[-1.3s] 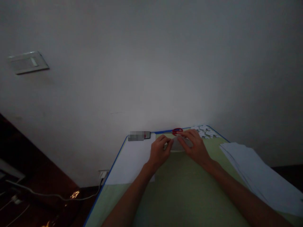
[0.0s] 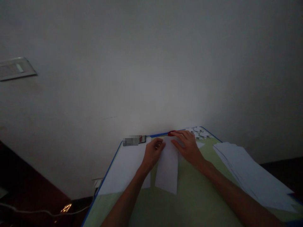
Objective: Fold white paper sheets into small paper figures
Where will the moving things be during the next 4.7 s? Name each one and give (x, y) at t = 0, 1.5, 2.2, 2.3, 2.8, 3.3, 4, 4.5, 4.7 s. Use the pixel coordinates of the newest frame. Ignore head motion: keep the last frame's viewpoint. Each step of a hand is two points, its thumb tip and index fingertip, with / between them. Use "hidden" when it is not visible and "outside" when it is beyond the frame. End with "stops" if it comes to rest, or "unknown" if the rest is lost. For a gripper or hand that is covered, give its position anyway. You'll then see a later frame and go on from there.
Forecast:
folded white paper sheet: (169, 159) (170, 163) (170, 166) (170, 169) (172, 171) (175, 170) (173, 172) stops
left hand: (165, 143)/(164, 143) (162, 140)/(162, 142) (167, 145)/(168, 147) (169, 146)/(169, 149) (171, 150)/(171, 155) (171, 153)/(171, 158) (169, 147)/(169, 148) stops
right hand: (174, 140)/(172, 135) (174, 141)/(171, 140) (171, 143)/(169, 140) (171, 144)/(169, 140) (172, 148)/(169, 147) (178, 143)/(177, 143) (171, 146)/(167, 143) stops

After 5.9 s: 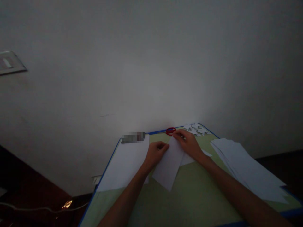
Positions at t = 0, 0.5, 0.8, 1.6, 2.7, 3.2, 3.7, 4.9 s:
folded white paper sheet: (173, 160) (175, 152) (177, 150) (180, 140) (179, 140) (175, 155) (167, 162) (164, 161)
left hand: (169, 146)/(169, 149) (167, 147)/(167, 150) (169, 147)/(167, 150) (156, 138)/(155, 137) (154, 138)/(153, 139) (166, 147)/(166, 151) (164, 142)/(163, 148) (161, 139)/(161, 142)
right hand: (174, 135)/(172, 135) (177, 133)/(175, 129) (180, 130)/(179, 126) (187, 126)/(187, 122) (186, 127)/(184, 124) (177, 134)/(174, 130) (170, 141)/(167, 138) (172, 140)/(168, 139)

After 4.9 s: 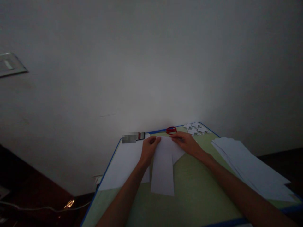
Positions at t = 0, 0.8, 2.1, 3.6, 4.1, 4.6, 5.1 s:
folded white paper sheet: (165, 160) (164, 159) (171, 167) (172, 169) (173, 166) (171, 166) (173, 172)
left hand: (162, 138)/(161, 141) (160, 136)/(161, 137) (169, 143)/(171, 146) (169, 147)/(170, 152) (168, 148)/(170, 153) (167, 144)/(169, 148) (167, 145)/(169, 150)
right hand: (173, 139)/(169, 138) (171, 141)/(168, 136) (169, 140)/(169, 141) (171, 144)/(170, 144) (177, 135)/(176, 137) (170, 140)/(167, 140) (168, 143)/(167, 145)

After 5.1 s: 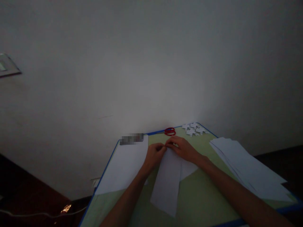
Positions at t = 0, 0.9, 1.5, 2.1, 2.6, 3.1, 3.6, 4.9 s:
folded white paper sheet: (171, 174) (175, 170) (175, 162) (169, 161) (164, 162) (164, 152) (169, 161) (169, 162)
left hand: (166, 147)/(168, 152) (166, 151)/(164, 157) (165, 154)/(164, 159) (165, 145)/(165, 149) (158, 139)/(159, 140) (152, 137)/(152, 138) (161, 140)/(160, 142) (161, 140)/(162, 144)
right hand: (167, 145)/(166, 147) (168, 142)/(167, 144) (172, 136)/(171, 137) (171, 140)/(167, 136) (170, 142)/(166, 137) (181, 131)/(180, 126) (171, 140)/(168, 139) (172, 139)/(168, 138)

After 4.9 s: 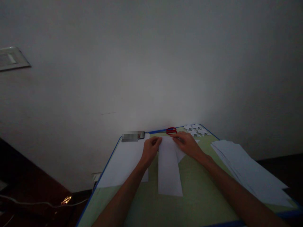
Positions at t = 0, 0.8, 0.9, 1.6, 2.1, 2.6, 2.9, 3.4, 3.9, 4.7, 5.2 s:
folded white paper sheet: (169, 160) (175, 171) (175, 172) (177, 169) (178, 156) (179, 141) (183, 134) (178, 128) (175, 145) (180, 164) (177, 164)
left hand: (163, 138)/(163, 142) (169, 144)/(170, 148) (169, 144)/(171, 148) (168, 148)/(166, 154) (168, 150)/(165, 156) (167, 150)/(165, 155) (164, 149)/(164, 153) (153, 132)/(148, 128) (158, 137)/(158, 137) (163, 143)/(162, 143) (162, 141)/(161, 142)
right hand: (173, 138)/(170, 137) (170, 141)/(167, 141) (170, 141)/(168, 143) (170, 140)/(170, 142) (173, 130)/(172, 132) (184, 118)/(183, 120) (194, 112)/(193, 112) (190, 114)/(188, 114) (175, 125)/(173, 122) (165, 143)/(165, 144) (165, 143)/(165, 144)

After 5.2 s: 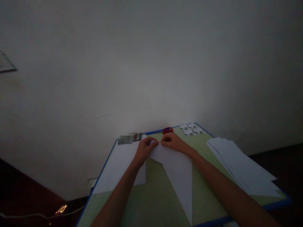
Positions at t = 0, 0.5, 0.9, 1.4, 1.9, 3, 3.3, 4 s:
folded white paper sheet: (174, 164) (159, 155) (159, 148) (168, 156) (163, 165) (165, 157) (168, 151) (177, 130)
left hand: (158, 142)/(157, 143) (144, 136)/(142, 136) (144, 136)/(142, 137) (152, 151)/(152, 148) (159, 149)/(158, 151) (159, 150)/(155, 152) (157, 151)/(154, 153) (150, 147)/(149, 150)
right hand: (162, 143)/(162, 145) (171, 142)/(172, 144) (171, 135)/(171, 135) (168, 141)/(167, 138) (160, 147)/(157, 141) (164, 136)/(163, 138) (168, 131)/(167, 132) (183, 117)/(183, 118)

